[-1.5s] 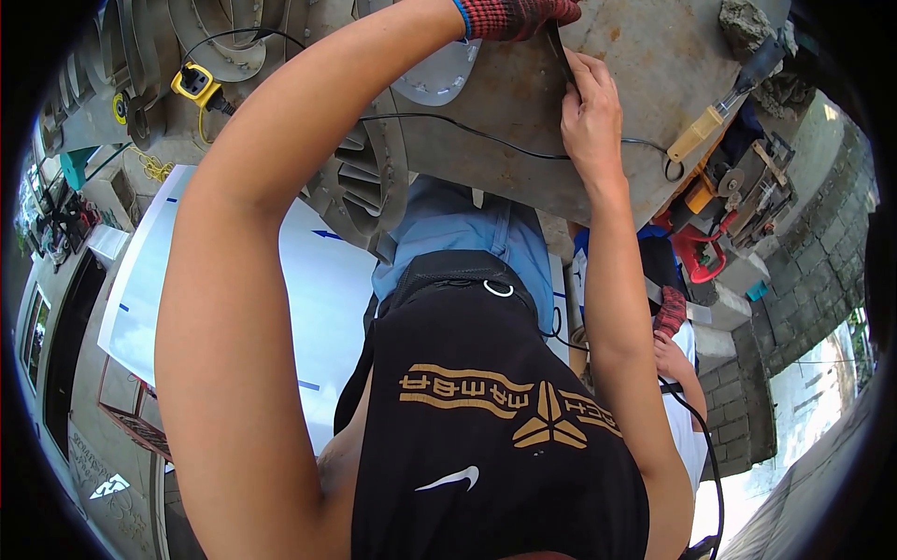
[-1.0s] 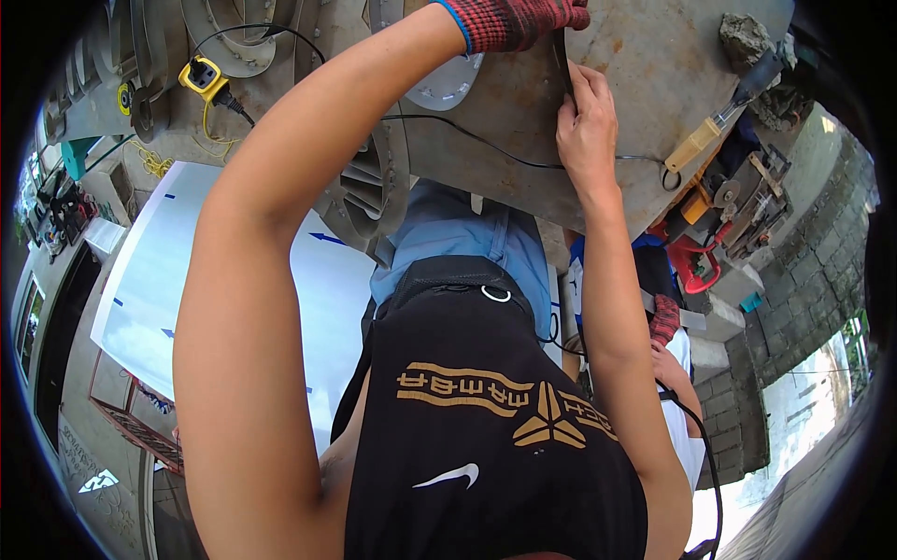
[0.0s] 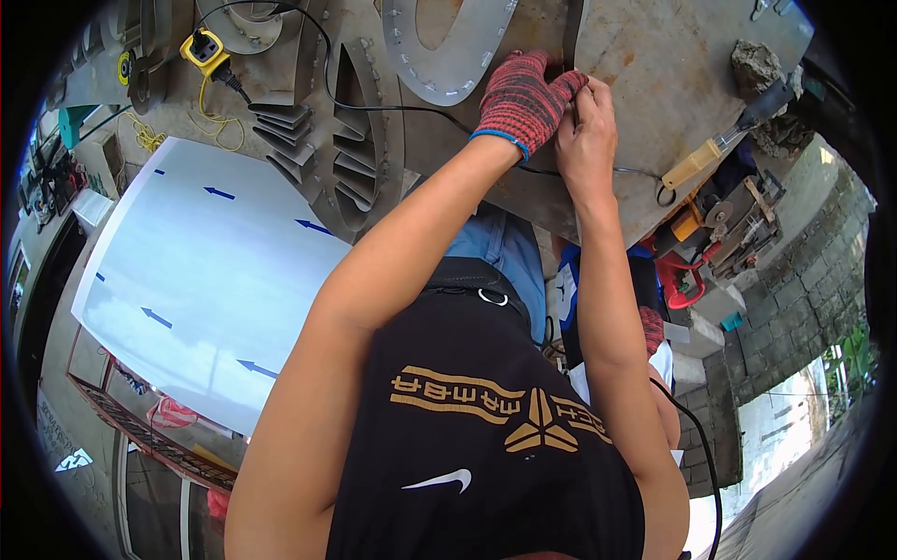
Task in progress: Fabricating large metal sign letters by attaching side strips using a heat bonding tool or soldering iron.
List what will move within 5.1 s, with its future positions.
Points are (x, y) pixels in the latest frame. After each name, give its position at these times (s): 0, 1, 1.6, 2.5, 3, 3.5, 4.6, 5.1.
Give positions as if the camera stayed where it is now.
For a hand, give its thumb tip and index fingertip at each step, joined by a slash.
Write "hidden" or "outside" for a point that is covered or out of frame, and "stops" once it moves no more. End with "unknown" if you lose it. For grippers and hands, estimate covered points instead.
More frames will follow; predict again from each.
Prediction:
long flexible metal side strip: (570, 63) (553, 83) (575, 83) (573, 71) (576, 67) (572, 65) (577, 94) (556, 94)
left hand: (579, 76)/(555, 66) (568, 20)/(568, 14) (576, 22)/(571, 15) (580, 81)/(552, 59) (581, 74)/(558, 62) (576, 74)/(554, 62) (581, 76)/(554, 61) (565, 74)/(540, 58)
right hand: (570, 106)/(569, 83) (551, 110)/(557, 65) (585, 105)/(577, 66) (574, 109)/(570, 77) (571, 106)/(570, 84) (567, 106)/(567, 86) (595, 110)/(609, 74) (634, 115)/(636, 94)

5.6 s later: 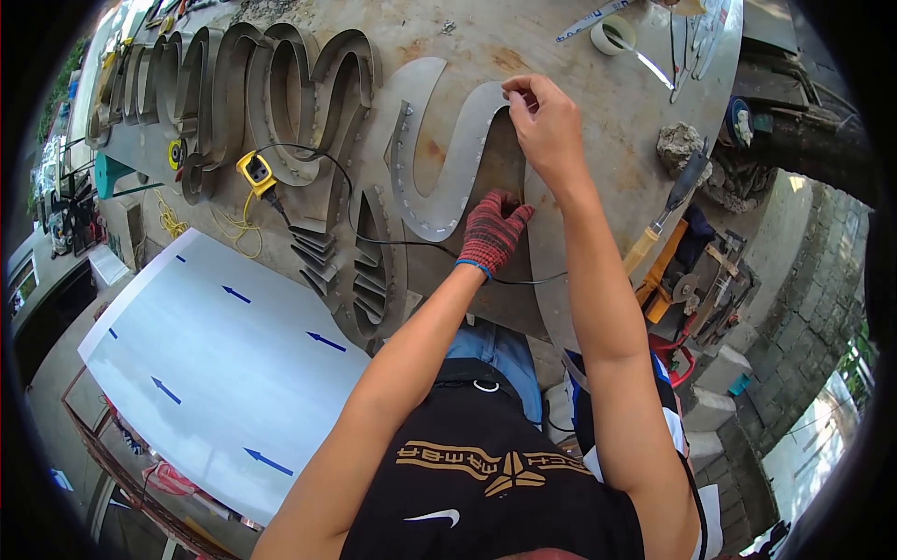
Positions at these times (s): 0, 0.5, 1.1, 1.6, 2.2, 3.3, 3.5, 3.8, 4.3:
small solder bits: hidden (457, 28) (455, 25) (570, 148) (560, 167) (554, 168) (555, 168) (555, 168) (518, 174)
right hand: (514, 97)/(510, 85) (462, 31)/(463, 18) (458, 29)/(465, 20) (567, 147)/(577, 146) (575, 177)/(581, 173) (557, 173)/(565, 168) (560, 175)/(568, 171) (557, 172)/(565, 170) (522, 175)/(542, 163)

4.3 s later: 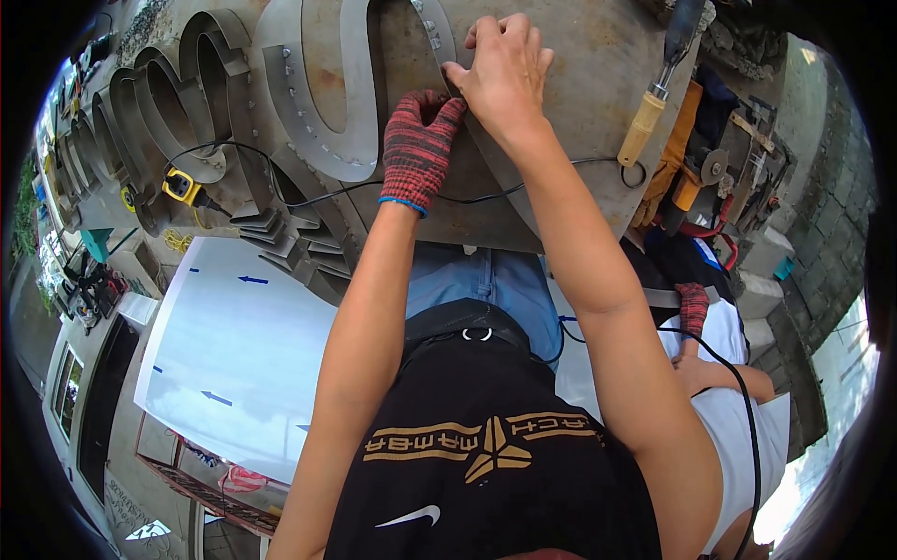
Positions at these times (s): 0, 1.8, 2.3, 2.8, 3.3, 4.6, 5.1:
thin metal flux applicator: hidden hidden outside outside outside (515, 55) (504, 55)
right hand: (453, 66)/(474, 43) (501, 2)/outside outside outside unknown

